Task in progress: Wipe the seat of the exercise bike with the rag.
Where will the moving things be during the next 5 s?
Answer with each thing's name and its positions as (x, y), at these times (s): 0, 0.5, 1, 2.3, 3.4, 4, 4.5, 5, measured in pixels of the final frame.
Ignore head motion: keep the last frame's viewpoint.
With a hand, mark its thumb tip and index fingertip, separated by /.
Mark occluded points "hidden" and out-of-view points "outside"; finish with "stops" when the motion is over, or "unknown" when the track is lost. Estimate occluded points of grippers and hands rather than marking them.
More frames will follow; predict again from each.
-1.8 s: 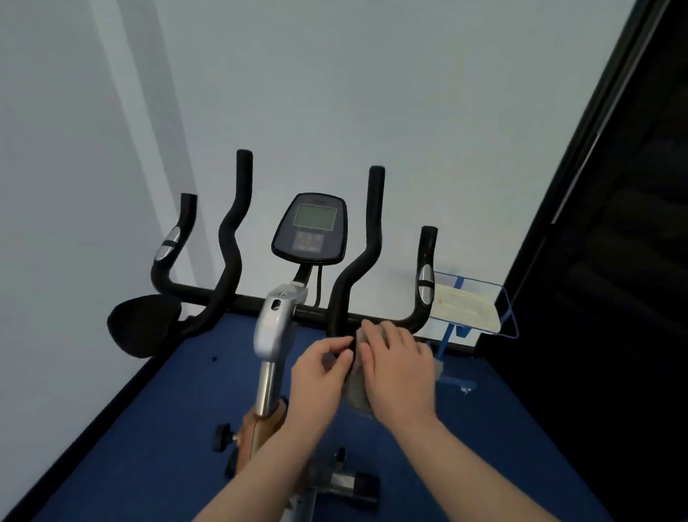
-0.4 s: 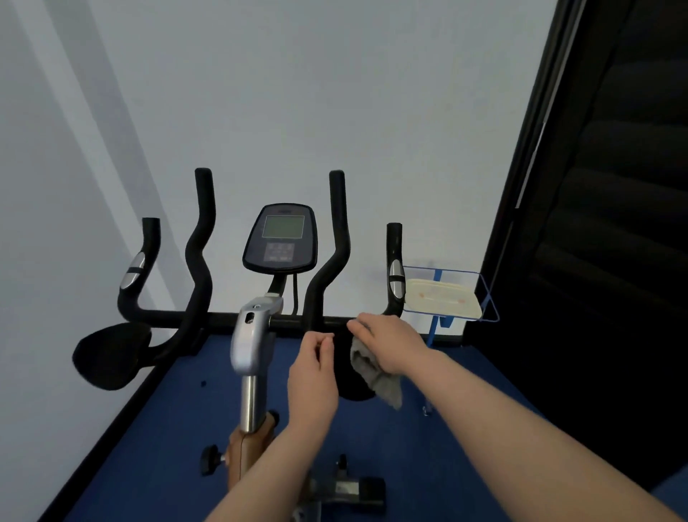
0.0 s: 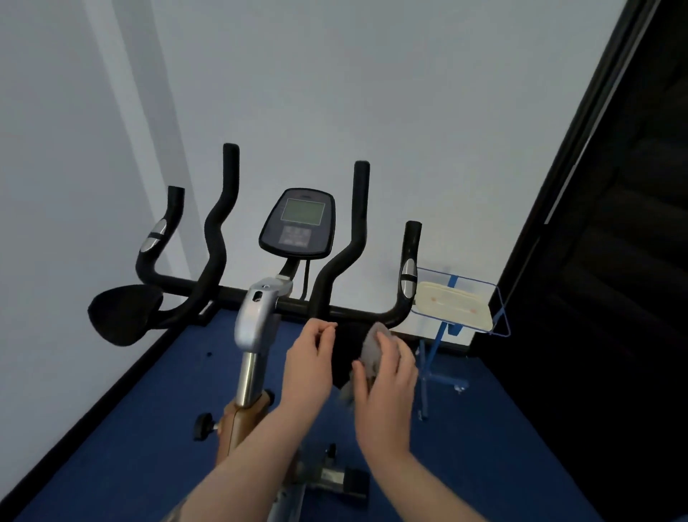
gray rag: (369, 357) (354, 347) (345, 345) (365, 354) (369, 363) (367, 366) (366, 376) (384, 375)
left hand: (329, 327)/(339, 332) (327, 335)/(332, 322) (324, 343)/(328, 332) (334, 354)/(342, 344) (337, 357)/(333, 340) (336, 357)/(335, 343) (336, 359)/(348, 347) (341, 359)/(348, 349)
right hand: (357, 362)/(375, 335) (357, 315)/(357, 318) (339, 311)/(343, 320) (369, 324)/(376, 335) (375, 340)/(382, 330) (370, 328)/(375, 321) (353, 330)/(346, 318) (377, 343)/(375, 321)

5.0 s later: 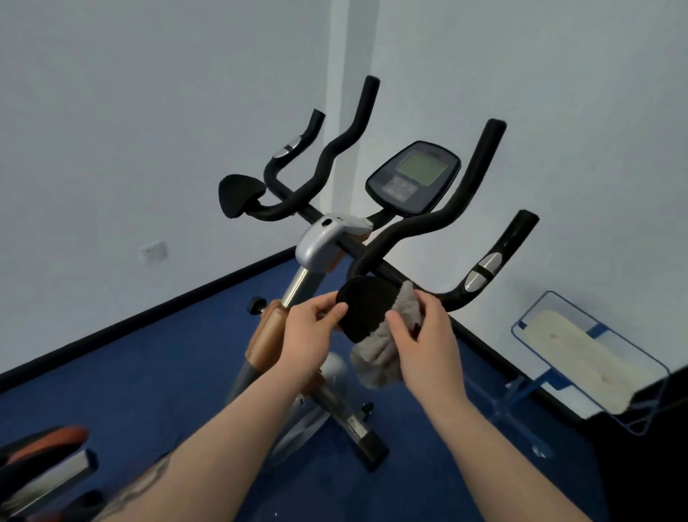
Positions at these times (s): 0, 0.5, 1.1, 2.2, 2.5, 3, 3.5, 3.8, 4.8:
gray rag: (385, 341) (403, 295) (388, 302) (360, 270) (365, 292) (341, 296) (383, 300) (392, 310) (367, 301)
left hand: (349, 301)/(355, 293) (344, 305)/(354, 291) (346, 305)/(353, 287) (353, 319)/(358, 322) (356, 330)/(364, 330) (351, 328)/(357, 339) (349, 291)/(353, 278) (347, 291)/(354, 279) (345, 292)/(356, 283)
right hand: (392, 307)/(408, 290) (403, 278)/(405, 261) (397, 281)/(399, 291) (353, 254)/(347, 253) (352, 274)/(360, 285) (322, 268)/(331, 280) (392, 277)/(391, 288) (404, 283)/(404, 295) (366, 297)/(372, 293)

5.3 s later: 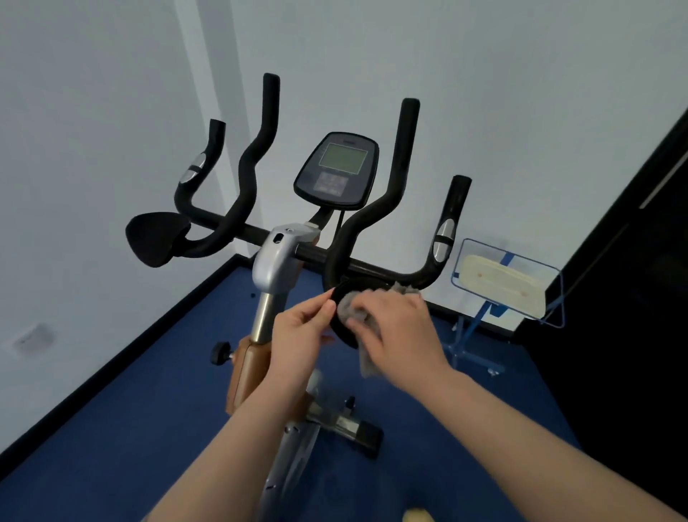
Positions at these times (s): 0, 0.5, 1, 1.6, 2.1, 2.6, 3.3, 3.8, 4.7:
gray rag: (362, 323) (362, 290) (385, 299) (329, 261) (317, 243) (316, 251) (314, 247) stops
left hand: (329, 303)/(334, 289) (330, 307)/(339, 306) (326, 303)/(340, 302) (351, 294)/(339, 306) (326, 271)/(321, 274) (330, 282)/(329, 295) (330, 284)/(327, 302) stops
right hand: (352, 318)/(356, 311) (358, 265)/(359, 267) (373, 275)/(375, 276) (310, 265)/(304, 266) (319, 250)/(309, 244) (316, 257)/(308, 257) (314, 249)/(304, 254) (315, 257)/(305, 259) (310, 248)/(300, 249)

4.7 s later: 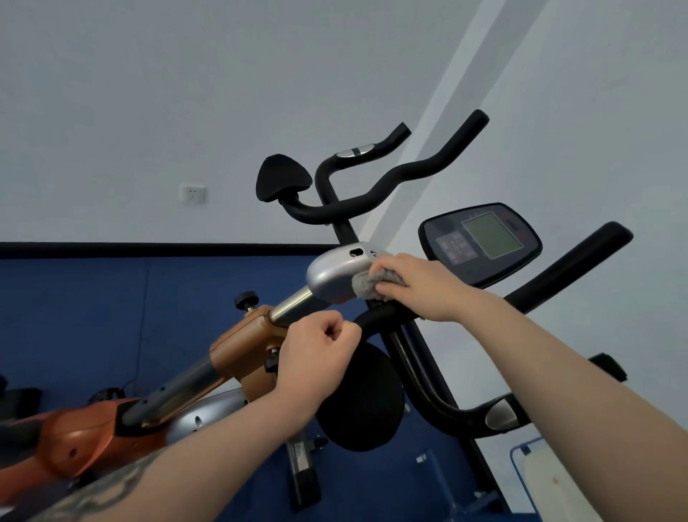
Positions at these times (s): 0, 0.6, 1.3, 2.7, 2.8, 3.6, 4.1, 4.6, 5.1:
gray rag: (373, 284) (380, 276) (362, 287) (385, 321) (377, 318) (375, 317) (371, 321) (397, 311) (446, 306)
left hand: (351, 330)/(335, 345) (349, 330)/(332, 345) (349, 331)/(333, 347) (337, 314)/(333, 347) (337, 315)/(335, 350) (320, 310)/(325, 348) (317, 308)/(326, 346) (351, 276)/(357, 291) (386, 300)/(402, 297)
right hand: (375, 284)/(366, 277) (379, 283)/(384, 273) (360, 276)/(372, 286) (358, 320)/(367, 299) (354, 324)/(358, 306) (352, 301)/(352, 303) (351, 300)/(352, 304) (389, 302)/(390, 296) (446, 291)/(451, 289)

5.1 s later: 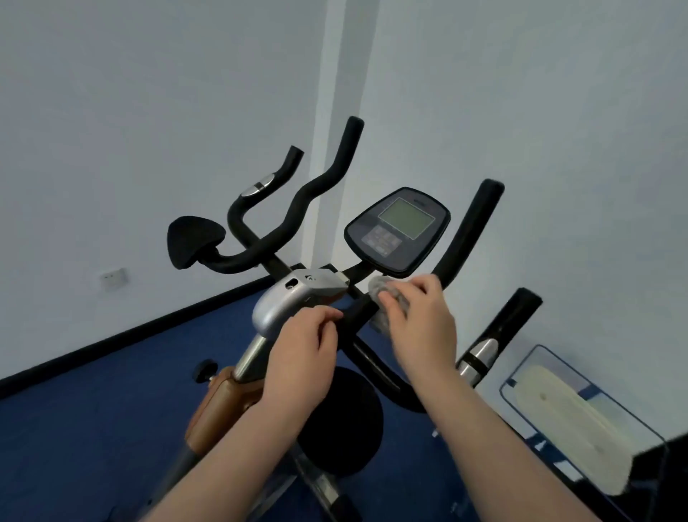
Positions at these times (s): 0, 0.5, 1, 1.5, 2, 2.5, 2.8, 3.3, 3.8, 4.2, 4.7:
gray rag: (387, 301) (409, 296) (391, 292) (454, 278) (452, 280) (461, 250) (528, 198) (489, 194) (510, 207) (485, 244) (481, 246)
left hand: (332, 318)/(346, 309) (349, 301)/(365, 287) (356, 303)/(367, 289) (385, 282)/(397, 276) (386, 271)/(389, 286) (424, 258)/(431, 273) (441, 237)/(449, 248) (475, 254)/(467, 235) (467, 258)/(473, 232) (429, 245)/(454, 242) (431, 245)/(457, 244)
right hand: (381, 288)/(385, 284) (413, 275)/(415, 272) (380, 285)/(382, 280) (453, 261)/(455, 254) (444, 267)/(441, 264) (464, 246)/(451, 236) (532, 170)/(522, 160) (499, 170)/(486, 172) (510, 190)/(513, 172) (493, 219)/(479, 208) (485, 224)/(477, 210)

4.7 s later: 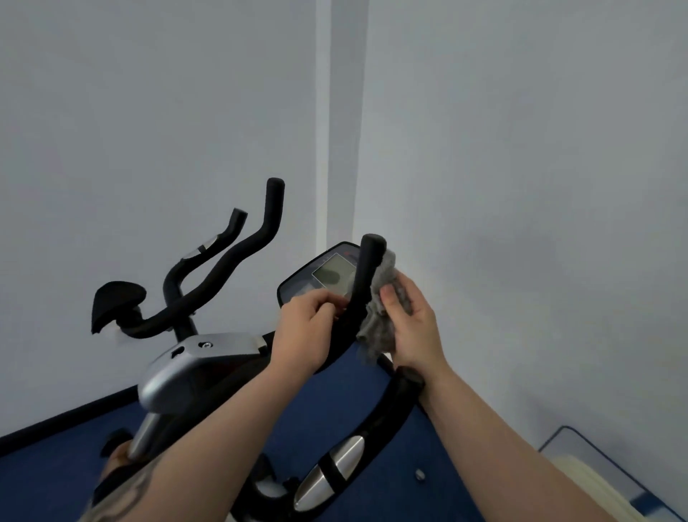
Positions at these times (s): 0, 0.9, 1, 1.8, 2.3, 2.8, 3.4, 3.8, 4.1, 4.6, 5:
gray rag: (381, 310) (345, 323) (322, 344) (320, 361) (224, 407) (254, 372) (220, 416) (221, 487) (214, 437) (231, 446) (232, 424)
left hand: (326, 309)/(352, 308) (300, 362)/(312, 347) (293, 368)/(302, 343) (219, 382)/(234, 348) (176, 418)/(187, 401) (155, 432)/(175, 409) (156, 436)/(176, 411) (143, 437)/(172, 410) (142, 436)/(172, 414) (135, 443)/(163, 436) (142, 439)/(162, 419)
right hand: (380, 285)/(376, 268) (335, 310)/(341, 302) (319, 331)/(321, 325) (310, 321)/(317, 319) (212, 371)/(218, 364) (230, 338)/(241, 333) (207, 391)/(203, 373) (209, 511)/(203, 506) (196, 446)/(206, 424) (223, 443)/(241, 460) (214, 398)/(218, 390)

